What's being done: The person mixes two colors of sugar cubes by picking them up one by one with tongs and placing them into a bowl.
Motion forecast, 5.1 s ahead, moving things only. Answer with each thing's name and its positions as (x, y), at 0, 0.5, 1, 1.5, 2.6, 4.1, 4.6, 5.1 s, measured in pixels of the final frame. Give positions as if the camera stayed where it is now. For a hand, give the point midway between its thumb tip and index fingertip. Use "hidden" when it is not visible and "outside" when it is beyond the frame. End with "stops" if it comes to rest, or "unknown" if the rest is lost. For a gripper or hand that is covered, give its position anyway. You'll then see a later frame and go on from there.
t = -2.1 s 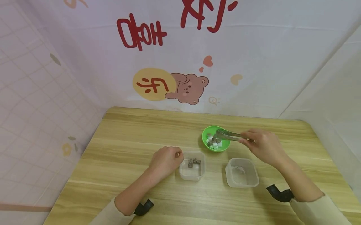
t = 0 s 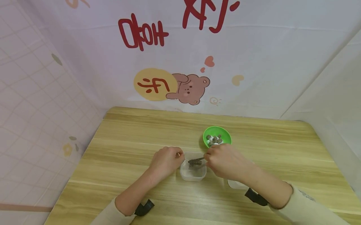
metal tongs: (202, 160) (201, 160) (200, 161) (203, 161) (237, 136) (207, 161) (201, 160) (199, 161)
brown sugar cube: (191, 165) (191, 165) (191, 165) (189, 163) (219, 134) hidden hidden hidden
right hand: (211, 164) (211, 164) (214, 162) (211, 162) (245, 140) (217, 165) (214, 163) (212, 161)

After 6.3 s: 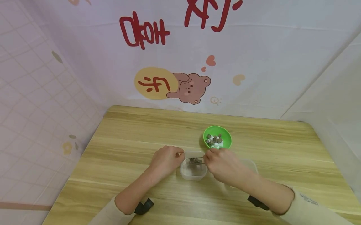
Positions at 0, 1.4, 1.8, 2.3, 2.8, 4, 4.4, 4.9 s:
metal tongs: (201, 161) (236, 134) (231, 137) (216, 151) (211, 160) (200, 161) (202, 161) (212, 154)
brown sugar cube: (192, 160) (214, 134) stops
brown sugar cube: (196, 161) (196, 161) (196, 161) (196, 161) (196, 161) (196, 161) (195, 161) (196, 152)
right hand: (214, 162) (245, 138) (240, 142) (226, 153) (221, 166) (216, 167) (216, 164) (220, 158)

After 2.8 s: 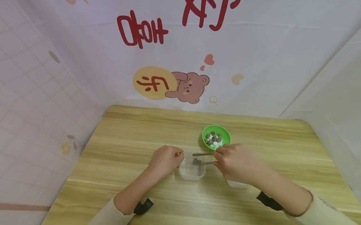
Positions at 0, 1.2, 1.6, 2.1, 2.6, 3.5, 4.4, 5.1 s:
metal tongs: (210, 159) (199, 160) (200, 160) (211, 153) (232, 136) (233, 138) (213, 157) (201, 160)
brown sugar cube: (195, 161) (195, 161) (194, 160) (195, 151) (216, 130) hidden (223, 139) (223, 139)
right hand: (220, 165) (215, 166) (215, 163) (219, 157) (242, 140) (242, 141) (223, 159) (220, 162)

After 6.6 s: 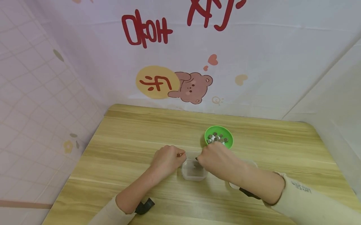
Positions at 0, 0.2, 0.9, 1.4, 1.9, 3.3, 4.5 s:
metal tongs: (197, 161) (197, 161) (208, 155) (226, 140) (239, 136) (257, 150) (257, 154)
brown sugar cube: hidden hidden (198, 157) (210, 138) hidden hidden hidden
right hand: (214, 160) (212, 160) (219, 158) (236, 144) (248, 140) (267, 157) (265, 162)

